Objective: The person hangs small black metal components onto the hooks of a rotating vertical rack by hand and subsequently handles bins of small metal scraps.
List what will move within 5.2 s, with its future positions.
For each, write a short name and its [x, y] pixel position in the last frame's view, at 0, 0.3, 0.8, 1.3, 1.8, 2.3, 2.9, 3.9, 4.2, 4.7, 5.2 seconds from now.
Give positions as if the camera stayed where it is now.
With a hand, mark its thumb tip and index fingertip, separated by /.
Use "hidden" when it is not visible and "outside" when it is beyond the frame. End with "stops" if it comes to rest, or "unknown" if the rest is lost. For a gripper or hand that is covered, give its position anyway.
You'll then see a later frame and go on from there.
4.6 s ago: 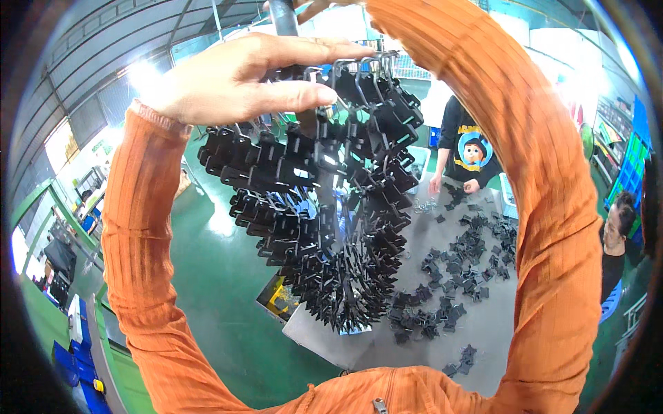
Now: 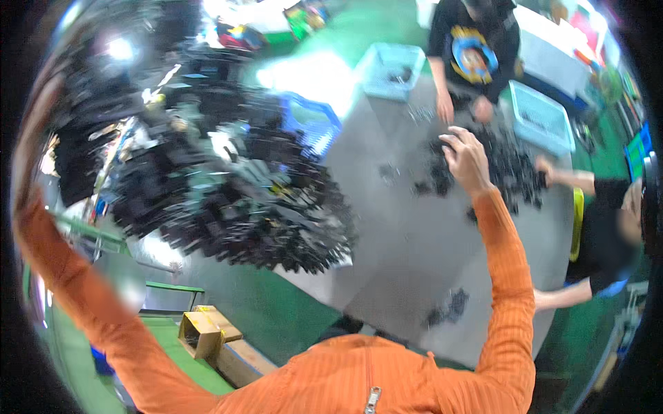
tall metal hook rack with black plates: hidden [139, 195] [127, 218] [117, 230] [124, 227] [120, 213] [133, 217] [144, 212] [151, 217] [145, 221] [139, 224]
chain of hooked black plates: hidden hidden hidden [198, 155] [328, 115] hidden hidden hidden hidden hidden hidden
chain of hooked black plates: hidden hidden hidden hidden hidden hidden hidden [204, 135] [423, 134] hidden hidden
right hand: [444, 150]/[441, 139] outside [88, 53]/[110, 32] outside/[115, 11] outside outside outside [116, 3]/outside outside outside [106, 9]/[113, 17]

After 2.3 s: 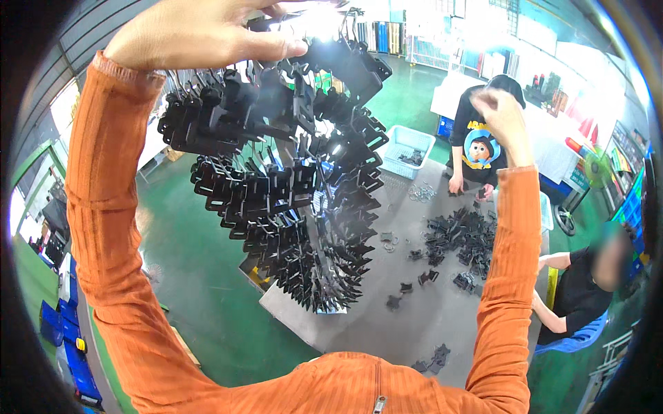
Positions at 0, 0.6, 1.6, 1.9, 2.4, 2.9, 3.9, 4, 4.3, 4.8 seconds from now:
tall metal hook rack with black plates: [290, 166] [293, 176] [292, 179] [299, 185] [297, 185] [304, 182] [292, 182] [287, 183] [289, 179] [292, 174]
chain of hooked black plates: hidden hidden [366, 152] [445, 201] hidden hidden hidden hidden hidden hidden
chain of hooked black plates: hidden hidden hidden hidden hidden [379, 161] [406, 176] [418, 179] [472, 202] hidden
left hand: [302, 47]/outside [298, 26]/[330, 10] [296, 19]/[329, 8] [283, 28]/[325, 14] [306, 27]/[330, 12] [322, 16]/[355, 10] [287, 18]/[332, 4] [281, 19]/[328, 3] [275, 27]/[316, 2] [305, 21]/[328, 15]
right hand: [474, 101]/[477, 96] [420, 43]/[408, 40] [364, 34]/[360, 37] [493, 90]/[485, 88] [400, 56]/[404, 46] [362, 32]/[353, 39] [428, 74]/[417, 72] [441, 80]/[431, 78] [482, 141]/[484, 141] [327, 43]/[341, 38]

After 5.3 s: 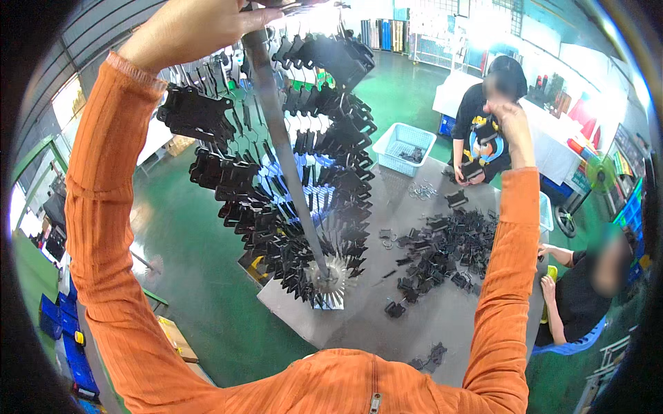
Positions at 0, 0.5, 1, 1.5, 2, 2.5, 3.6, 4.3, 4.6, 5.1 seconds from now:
tall metal hook rack with black plates: [287, 164] [297, 166] [282, 173] [279, 170] [300, 167] [300, 158] [309, 160] [297, 160] [299, 160] [309, 172]
chain of hooked black plates: hidden hidden hidden hidden [381, 159] [442, 203] hidden hidden hidden hidden
left hand: [279, 14]/outside [330, 13]/[360, 7] [271, 16]/outside [276, 12]/outside [313, 1]/[357, 1] [301, 4]/outside outside [310, 9]/outside outside [306, 12]/outside
right hand: [490, 99]/[485, 106] [354, 33]/[363, 29] [479, 98]/[476, 105] [337, 30]/[343, 25] [391, 30]/[381, 31] [497, 97]/[491, 99] [407, 27]/[397, 34] [487, 115]/[492, 110] [369, 30]/[375, 18] [382, 41]/[374, 42]

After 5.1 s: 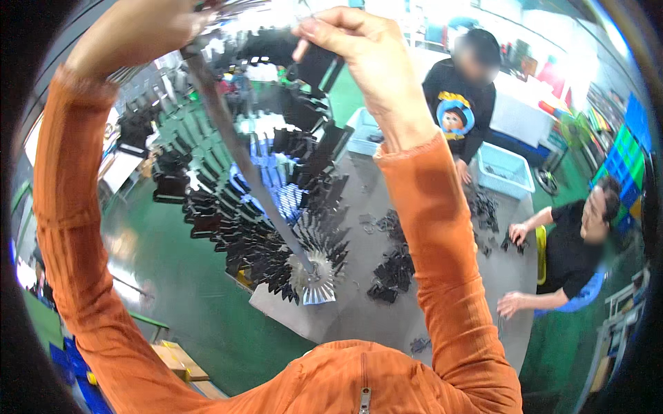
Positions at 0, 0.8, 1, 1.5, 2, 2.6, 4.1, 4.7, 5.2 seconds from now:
tall metal hook rack with black plates: [249, 171] [230, 191] [242, 186] [235, 192] [235, 191] [235, 193] [226, 212] [233, 204] [228, 209]
left hand: [220, 20]/outside [227, 29]/outside [209, 27]/[242, 3] [206, 51]/[237, 10] [204, 39]/[244, 12] [199, 47]/[232, 1] [187, 58]/[241, 8] [201, 35]/[235, 10] [206, 52]/[239, 6]
right hand: [300, 29]/[294, 31] [302, 30]/[312, 20] [269, 26]/[272, 24] [438, 79]/[448, 80] [274, 39]/[276, 40] [400, 56]/[404, 48] [419, 32]/[415, 36] [266, 34]/[276, 35] [421, 71]/[432, 67]

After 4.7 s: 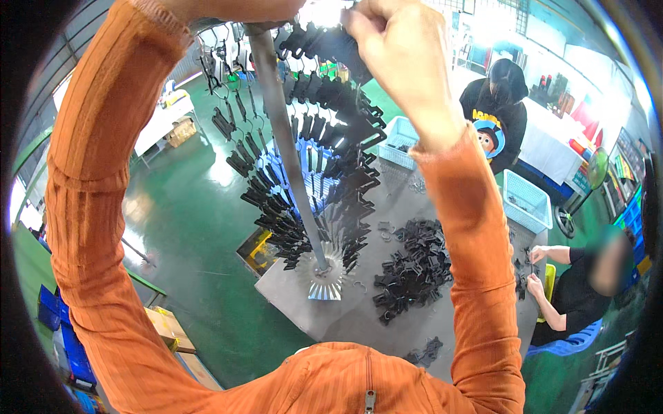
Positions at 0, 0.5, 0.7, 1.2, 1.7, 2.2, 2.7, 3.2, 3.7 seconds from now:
left hand: outside [304, 7]/outside [311, 6]/outside [264, 6]/outside outside [299, 6]/outside outside [305, 9]/outside [281, 1]/outside
right hand: [352, 11]/[358, 16] [472, 82]/[482, 81] [401, 26]/[402, 19] [479, 51]/[473, 51] [358, 19]/[371, 19] [483, 73]/[489, 75] [380, 22]/[377, 24] [432, 43]/[441, 38] [445, 34]/[445, 39]

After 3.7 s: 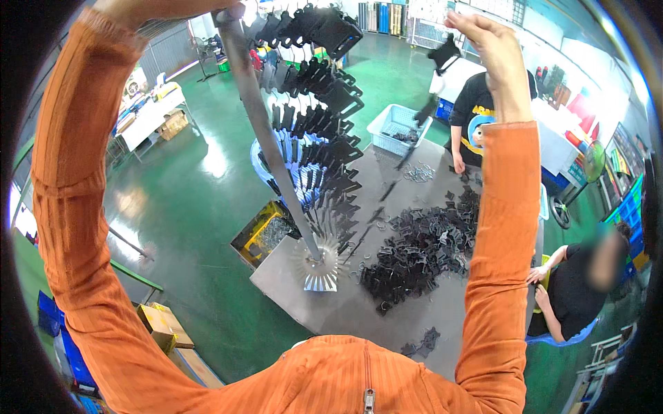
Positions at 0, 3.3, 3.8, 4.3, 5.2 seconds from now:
tall metal hook rack with black plates: [269, 147] hidden hidden [287, 149] [235, 169]
right hand: [449, 22]/[448, 27] [434, 262]/[431, 251] [423, 275]/[425, 259] [424, 265]/[424, 261] [296, 1]/outside

